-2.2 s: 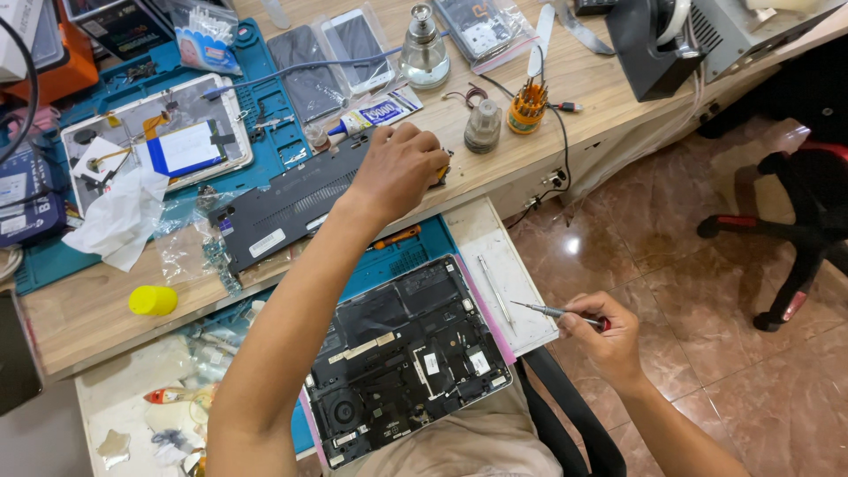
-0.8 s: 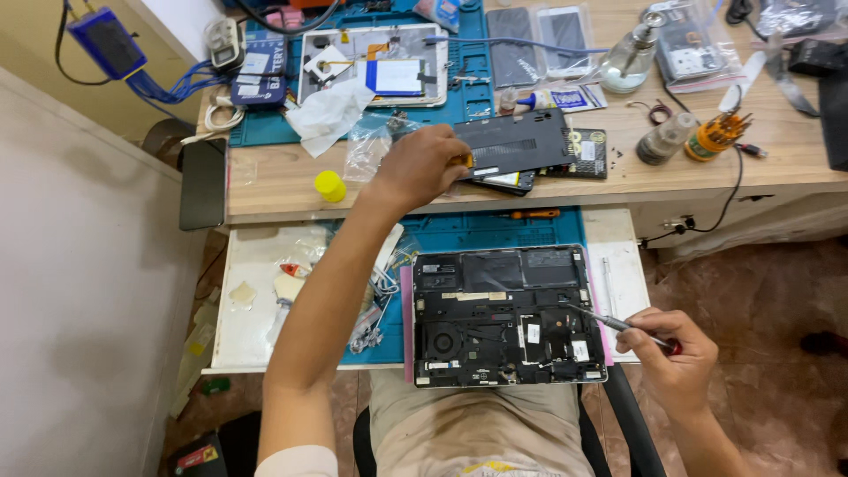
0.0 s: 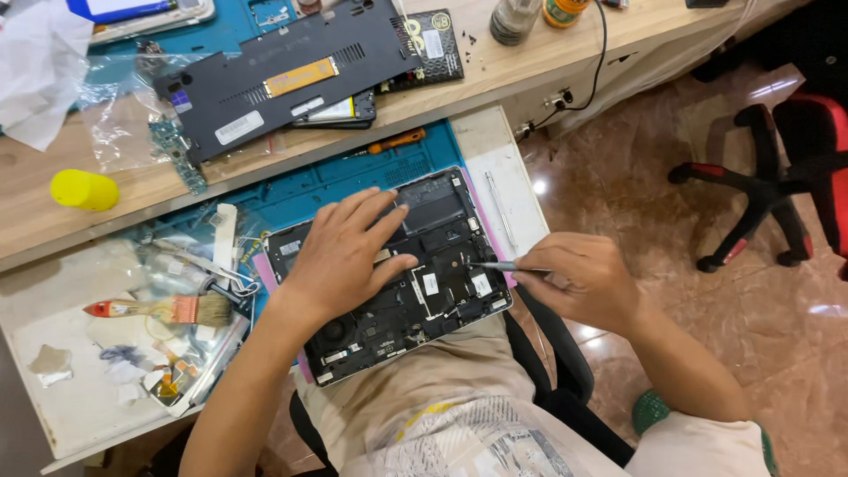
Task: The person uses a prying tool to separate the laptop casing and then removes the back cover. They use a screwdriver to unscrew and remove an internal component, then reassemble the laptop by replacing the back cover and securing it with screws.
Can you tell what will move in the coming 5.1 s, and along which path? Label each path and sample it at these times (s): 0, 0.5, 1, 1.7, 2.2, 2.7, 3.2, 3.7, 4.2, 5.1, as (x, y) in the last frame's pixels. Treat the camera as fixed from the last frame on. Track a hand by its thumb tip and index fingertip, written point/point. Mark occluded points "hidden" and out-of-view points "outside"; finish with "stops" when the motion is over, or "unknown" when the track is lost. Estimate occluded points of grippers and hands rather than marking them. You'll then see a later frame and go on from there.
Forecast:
precision screwdriver with red cap: (519, 269) (492, 268) hidden hidden hidden hidden hidden hidden (494, 252) (600, 200)
left hand: (411, 258)/(403, 211) (402, 252)/(391, 211) (399, 251)/(388, 211) (396, 247)/(386, 210) (393, 248)/(384, 212) (393, 250)/(385, 213) (395, 254)/(387, 215) (403, 262)/(398, 221) (436, 274)/(438, 251) (490, 60)/(481, 59)
right hand: (512, 268)/(513, 266) (487, 270)/(488, 268) (470, 261)/(467, 265) (464, 263)/(444, 249) (471, 259)/(449, 245) (470, 264)/(445, 237) (460, 278)/(451, 237) (471, 264)/(475, 247) (489, 258)/(491, 249) (594, 203)/(603, 196)

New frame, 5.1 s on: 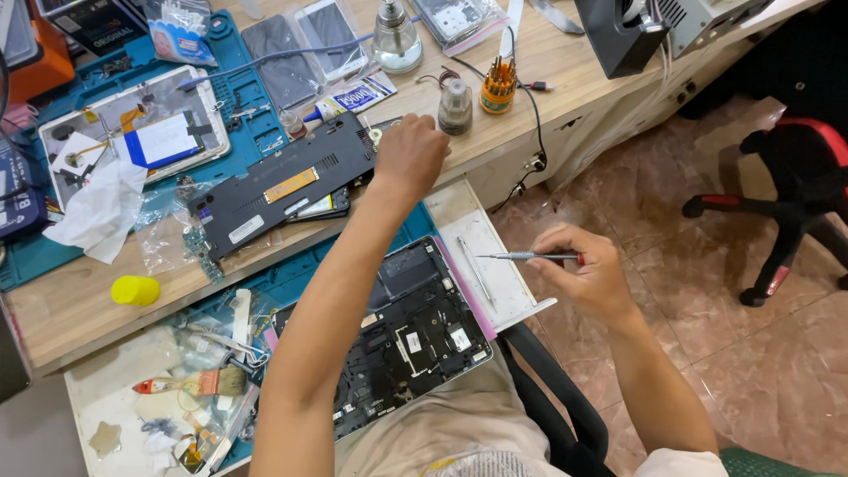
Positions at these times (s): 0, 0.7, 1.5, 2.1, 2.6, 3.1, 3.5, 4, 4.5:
silver laptop with black lid: (394, 338) (394, 338) (389, 334) (373, 335) (352, 312) (397, 391) (438, 423) (412, 386) (398, 372)
precision screwdriver with red cap: (533, 256) (531, 260) (446, 254) (459, 253) (464, 233) (523, 322) (562, 380) (520, 361) (495, 365)
left hand: (442, 150)/(435, 151) (354, 260)/(375, 242) (280, 348)/(258, 330) (242, 372)/(238, 350) (181, 379)/(179, 359) outside/(232, 476) outside outside (308, 474)/(288, 443)
right hand: (527, 259)/(535, 252) (534, 278)/(546, 267) (435, 263)/(440, 257) (445, 255)/(444, 261) (447, 240)/(450, 244) (483, 339)/(471, 321) (557, 398)/(526, 386) (500, 379)/(488, 336) (480, 382)/(475, 338)

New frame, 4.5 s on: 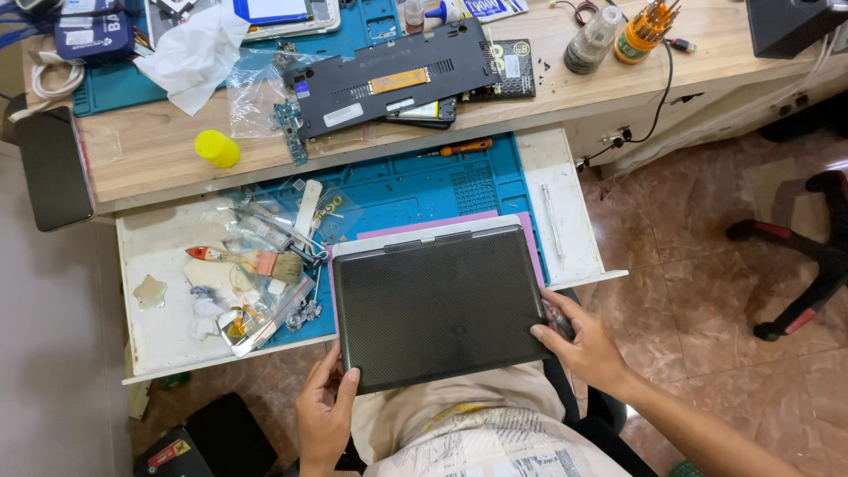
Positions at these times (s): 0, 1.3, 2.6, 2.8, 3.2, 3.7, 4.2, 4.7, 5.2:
silver laptop with black lid: (441, 305) (436, 269) (438, 278) (436, 280) (427, 283) (424, 286) (425, 286) (427, 285) (430, 279)
precision screwdriver with red cap: (556, 317) (567, 257) (455, 345) (448, 347) (427, 350) (420, 351) (414, 355) (472, 303) (527, 254)
left hand: (353, 371)/(335, 339) (353, 336)/(341, 316) (384, 365)/(342, 322) (382, 363)/(341, 328) (382, 360)/(340, 330) (381, 356)/(349, 338) (382, 353)/(350, 336) (380, 350)/(354, 337) (372, 335)/(332, 310)
right hand: (538, 329)/(539, 287) (538, 273)/(539, 245) (450, 346)/(443, 321) (447, 349)/(436, 317) (422, 356)/(419, 318) (416, 353)/(409, 318) (417, 342)/(397, 319) (422, 335)/(394, 322) (524, 257)/(538, 236)

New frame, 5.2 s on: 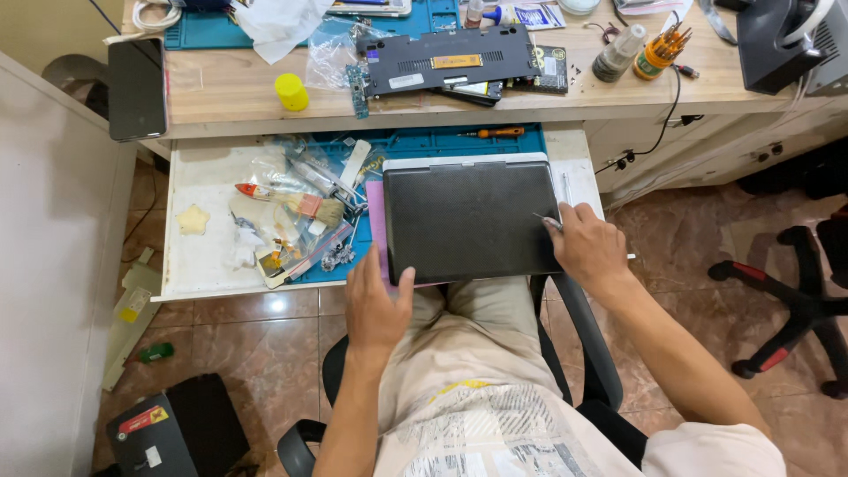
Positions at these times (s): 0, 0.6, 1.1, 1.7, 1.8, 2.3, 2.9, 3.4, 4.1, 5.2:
silver laptop with black lid: (472, 219) (465, 233) (465, 232) (463, 233) (463, 231) (469, 234) (480, 234) (468, 210) (464, 205) (466, 212)
precision screwdriver with red cap: (550, 223) (556, 237) (548, 289) hidden hidden hidden (509, 325) (513, 327) (556, 171) (557, 197)
left hand: (408, 271)/(375, 243) (409, 248)/(379, 242) (480, 300)/(472, 269) (485, 289)/(481, 285) (488, 290)/(481, 290) (502, 282)/(495, 286) (475, 185)/(473, 189) (472, 81)/(482, 62) (472, 232)/(456, 191) (456, 208)/(426, 184)
right hand: (547, 225)/(562, 207) (545, 238)/(557, 225) (537, 280)/(541, 269) (520, 315)/(502, 300) (523, 314)/(505, 298) (519, 309)/(507, 299) (513, 306)/(503, 298) (516, 315)/(501, 293) (552, 175)/(557, 164) (581, 200)/(584, 195)

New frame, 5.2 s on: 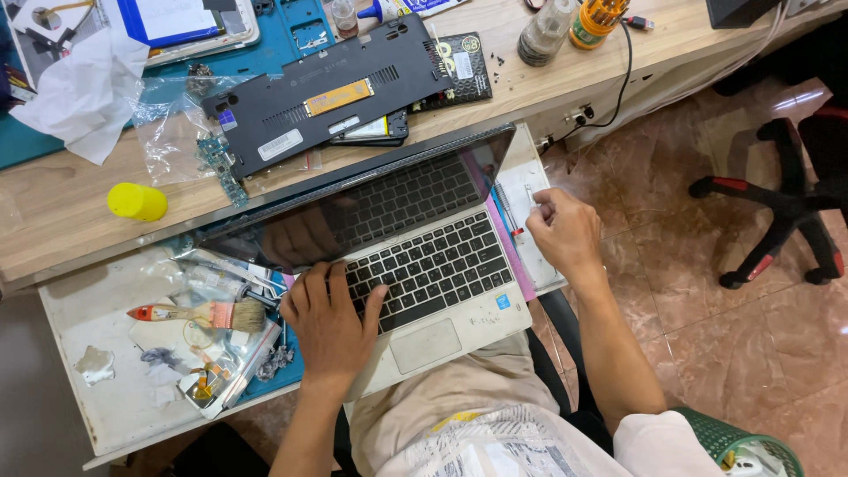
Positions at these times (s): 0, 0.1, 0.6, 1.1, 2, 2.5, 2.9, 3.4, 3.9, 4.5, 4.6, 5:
silver laptop with black lid: (411, 252) (411, 252) (411, 252) (411, 252) (411, 252) (411, 252) (392, 257) (381, 249) (387, 245) stops
precision screwdriver with red cap: (506, 212) (506, 212) (532, 208) (391, 351) hidden hidden hidden (273, 354) stops
slim silver prying knife: (533, 199) (537, 195) (520, 197) (399, 347) (433, 279) (377, 279) (355, 362) (351, 371) (376, 261) (375, 262) (375, 261) (373, 237)
left hand: (384, 289)/(342, 267) (381, 290)/(340, 268) (371, 294)/(333, 270) (367, 354)/(386, 341) (332, 303)/(310, 284) (306, 294)/(296, 283) (281, 244)/(268, 203) (282, 174)/(250, 124) (333, 307)/(319, 291) (344, 300)/(317, 276) (345, 299)/(317, 275) (348, 290)/(321, 269)
right hand: (534, 212)/(536, 202) (542, 207)/(541, 198) (534, 221)/(536, 218) (399, 368)/(400, 353) (416, 285)/(406, 280) (353, 286)/(347, 287) (346, 373)/(339, 374) (341, 380)/(324, 388) (354, 267)/(347, 263) (356, 265)/(345, 261) (353, 265)/(345, 261) (352, 244)/(355, 253)

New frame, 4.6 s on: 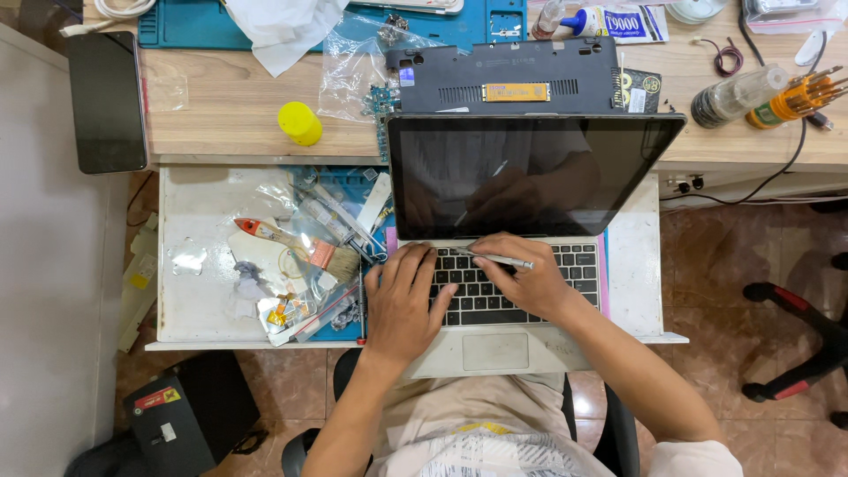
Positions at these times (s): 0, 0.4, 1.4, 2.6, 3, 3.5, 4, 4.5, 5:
slim silver prying knife: (497, 258) (498, 235) (488, 230) (520, 242) (521, 246) (518, 232) (521, 232) (669, 244) (654, 272)
left hand: (456, 283)/(436, 252) (459, 276)/(440, 247) (432, 277)/(402, 248) (447, 259)/(434, 250) (448, 259)/(434, 249) (448, 259)/(435, 247) (462, 265)/(457, 246) (471, 261)/(458, 247) (493, 274)/(485, 250)
right hand: (476, 255)/(470, 248) (479, 235)/(475, 244) (471, 234)/(468, 238) (505, 238)/(499, 235) (505, 244)/(497, 241) (501, 234)/(496, 241) (507, 231)/(499, 238) (657, 238)/(644, 236) (637, 264)/(629, 258)

